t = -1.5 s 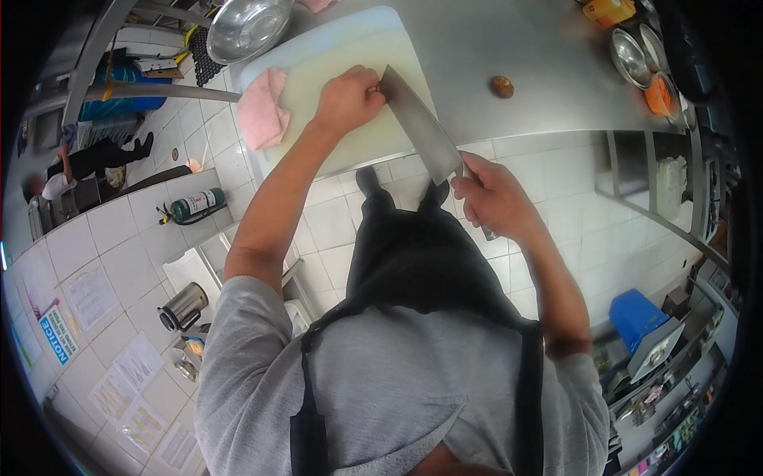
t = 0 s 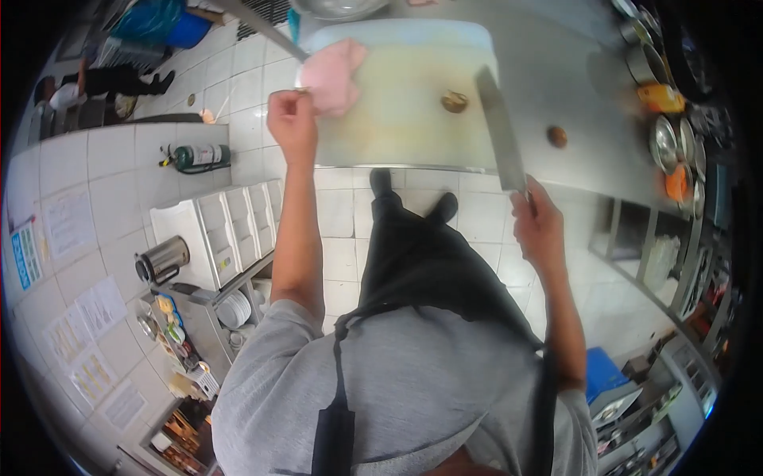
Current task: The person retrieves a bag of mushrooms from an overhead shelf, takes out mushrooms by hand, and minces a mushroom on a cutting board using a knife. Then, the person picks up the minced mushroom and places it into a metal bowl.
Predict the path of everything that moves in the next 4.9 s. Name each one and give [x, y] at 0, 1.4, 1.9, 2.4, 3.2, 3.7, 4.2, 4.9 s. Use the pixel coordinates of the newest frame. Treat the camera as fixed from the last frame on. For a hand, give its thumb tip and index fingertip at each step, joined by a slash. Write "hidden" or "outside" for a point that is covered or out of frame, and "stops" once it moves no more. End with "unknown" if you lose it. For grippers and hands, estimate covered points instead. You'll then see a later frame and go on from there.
steel cleaver: [504, 140] [504, 172] [505, 171] [497, 165] [489, 155] [485, 148] [476, 143] [498, 156]
brown mushroom: [454, 102] [472, 121] [478, 126] [481, 128] [477, 125] [476, 120] stops
left hand: [311, 95]/[305, 97] [471, 121]/[465, 116] [470, 121]/[474, 112] [470, 125]/[476, 122] [466, 125]/[474, 122] [463, 122]/[473, 119] [458, 122]/[469, 116] [460, 122]/[465, 115]
right hand: [515, 197]/[518, 177] [506, 212]/[501, 206] [504, 212]/[498, 202] [496, 207]/[491, 200] [492, 195]/[488, 191] [491, 191]/[487, 186] [480, 184]/[476, 181] [501, 200]/[495, 195]

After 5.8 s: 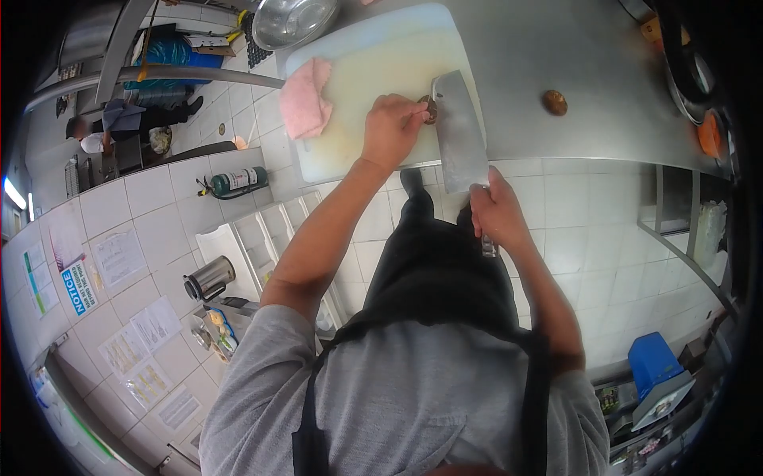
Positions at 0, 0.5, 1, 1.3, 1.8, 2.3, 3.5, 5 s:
steel cleaver: [461, 143] [453, 136] [444, 132] [458, 133] [486, 151] [479, 156] [471, 148] [446, 136]
brown mushroom: [427, 109] [426, 109] [422, 104] [427, 108] [444, 119] [445, 118] [440, 112] [420, 109]
left hand: [423, 114]/[424, 106] [422, 113]/[423, 106] [418, 111]/[419, 104] [421, 115]/[422, 109] [441, 123]/[445, 116] [445, 124]/[449, 117] [447, 123]/[449, 116] [417, 111]/[417, 106]
right hand: [473, 186]/[472, 184] [466, 178]/[467, 179] [456, 172]/[458, 172] [474, 177]/[477, 178] [493, 196]/[490, 194] [487, 203]/[488, 203] [476, 193]/[478, 196] [456, 180]/[462, 185]

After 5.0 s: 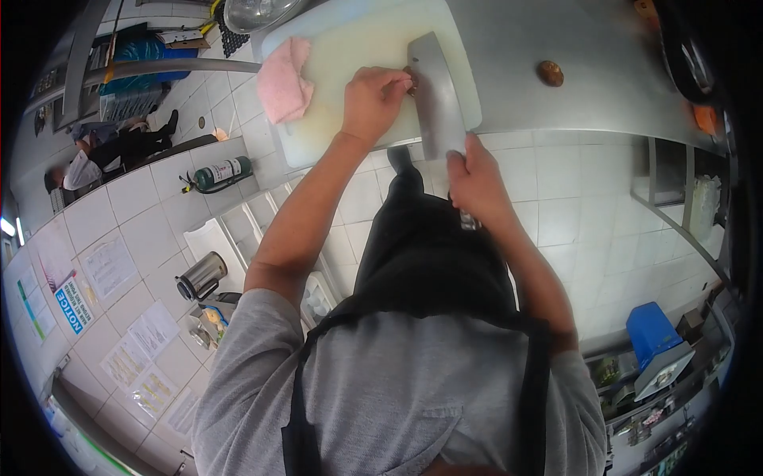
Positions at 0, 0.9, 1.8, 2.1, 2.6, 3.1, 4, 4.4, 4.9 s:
steel cleaver: [439, 108] [457, 108] [479, 110] [460, 102] [460, 99] [459, 102] [457, 110] [463, 116] [452, 105]
brown mushroom: [409, 81] [423, 80] [444, 90] [439, 93] [441, 93] [439, 93] [440, 91] [429, 90] [422, 92]
left hand: [406, 83]/[405, 79] [403, 89]/[404, 79] [438, 93]/[438, 77] [432, 90]/[438, 84] [433, 93]/[440, 89] [432, 93]/[435, 92] [433, 99]/[430, 94] [424, 101]/[419, 97] [405, 101]/[414, 81]
right hand: [453, 154]/[459, 160] [474, 155]/[476, 156] [498, 155]/[505, 142] [487, 151]/[489, 136] [506, 161]/[502, 139] [508, 166]/[505, 146] [499, 171]/[495, 153] [476, 177]/[481, 140] [469, 176]/[479, 158]

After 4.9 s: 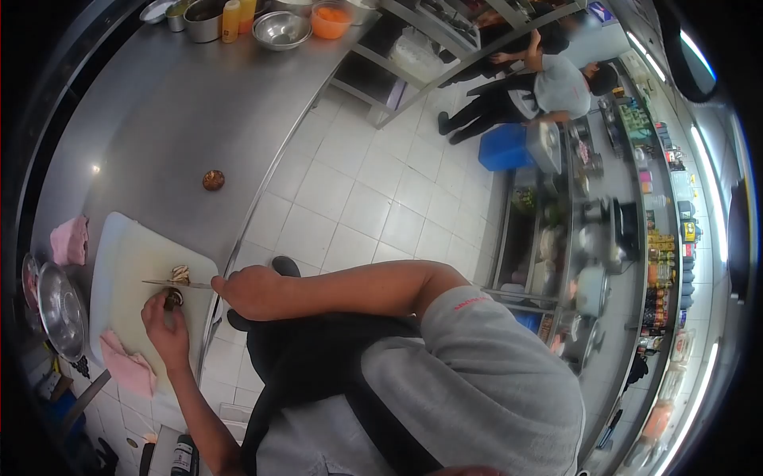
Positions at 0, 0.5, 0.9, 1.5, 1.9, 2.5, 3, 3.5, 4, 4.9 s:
right hand: [238, 303]/[231, 287] [239, 290]/[228, 277] [232, 282]/[228, 274] [232, 283]/[224, 277] [229, 284]/[221, 278] [230, 284]/[220, 279] [232, 286]/[222, 280] [229, 284]/[220, 280] stops

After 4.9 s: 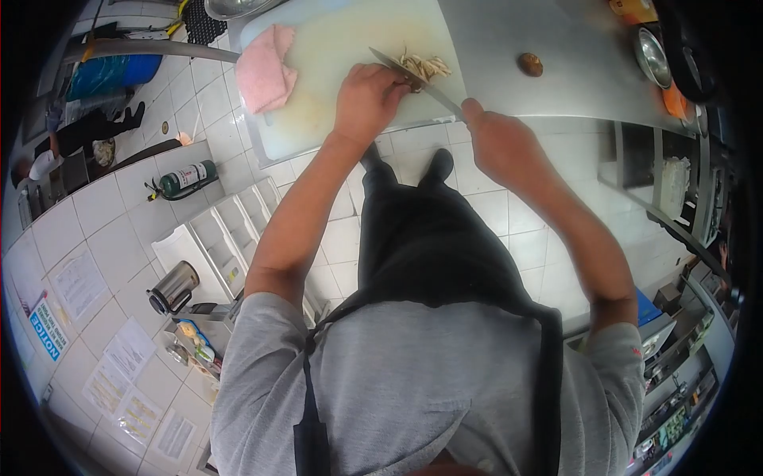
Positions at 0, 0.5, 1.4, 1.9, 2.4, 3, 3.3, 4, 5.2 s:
steel cleaver: [428, 89] [428, 88] [424, 92] [434, 88] [429, 96] [423, 99] [423, 106] [427, 104] [484, 137]
left hand: [403, 88]/[400, 80] [403, 90]/[400, 85] [398, 90]/[400, 86] [397, 92]/[403, 86] [386, 95]/[398, 89] [388, 98]/[395, 94] [385, 100]/[392, 96] [359, 72]/[363, 63] [422, 98]/[428, 69]
right hand: [485, 136]/[479, 121] [486, 135]/[480, 119] [483, 134]/[477, 120] [475, 122]/[480, 114] [483, 134]/[479, 123] [482, 138]/[476, 127] [476, 142]/[473, 132] [475, 150]/[474, 138] [476, 186]/[473, 186]

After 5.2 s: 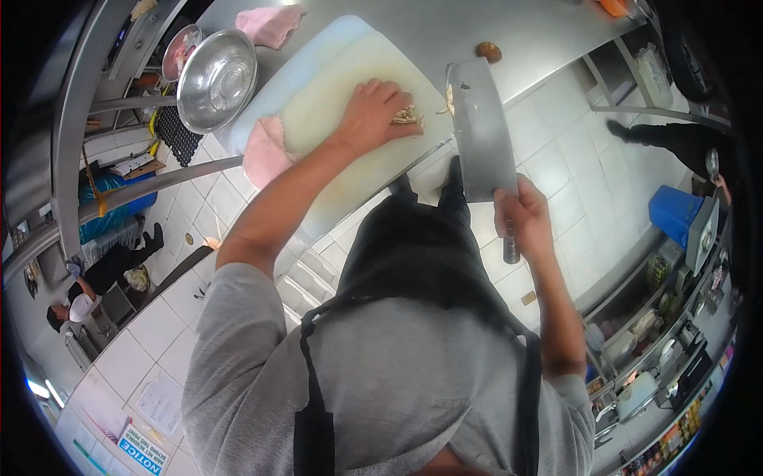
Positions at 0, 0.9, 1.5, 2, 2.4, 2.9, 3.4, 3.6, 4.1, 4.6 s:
steel cleaver: [484, 145] [480, 159] [450, 168] [460, 156] [441, 119] [421, 110] [419, 111] [420, 107] stops
brown mushroom: [405, 115] [399, 101] [396, 104] [395, 107] [392, 105] [398, 106] [395, 110] [396, 108] stops
left hand: [418, 132]/[410, 105] [423, 119]/[394, 83] [413, 124]/[391, 88] [405, 119]/[390, 86] [386, 113]/[372, 89] [393, 111]/[393, 103] [390, 118]/[393, 101] [393, 117]/[396, 104] [395, 117]/[396, 105] [392, 111]/[392, 106]
right hand: [497, 189]/[494, 190] [486, 199]/[483, 201] [463, 203]/[464, 208] [473, 193]/[471, 198] [469, 161]/[472, 146] [460, 158]/[460, 146] [462, 159]/[459, 149] [464, 158]/[462, 149] [455, 156]/[455, 148] [458, 155]/[458, 145]

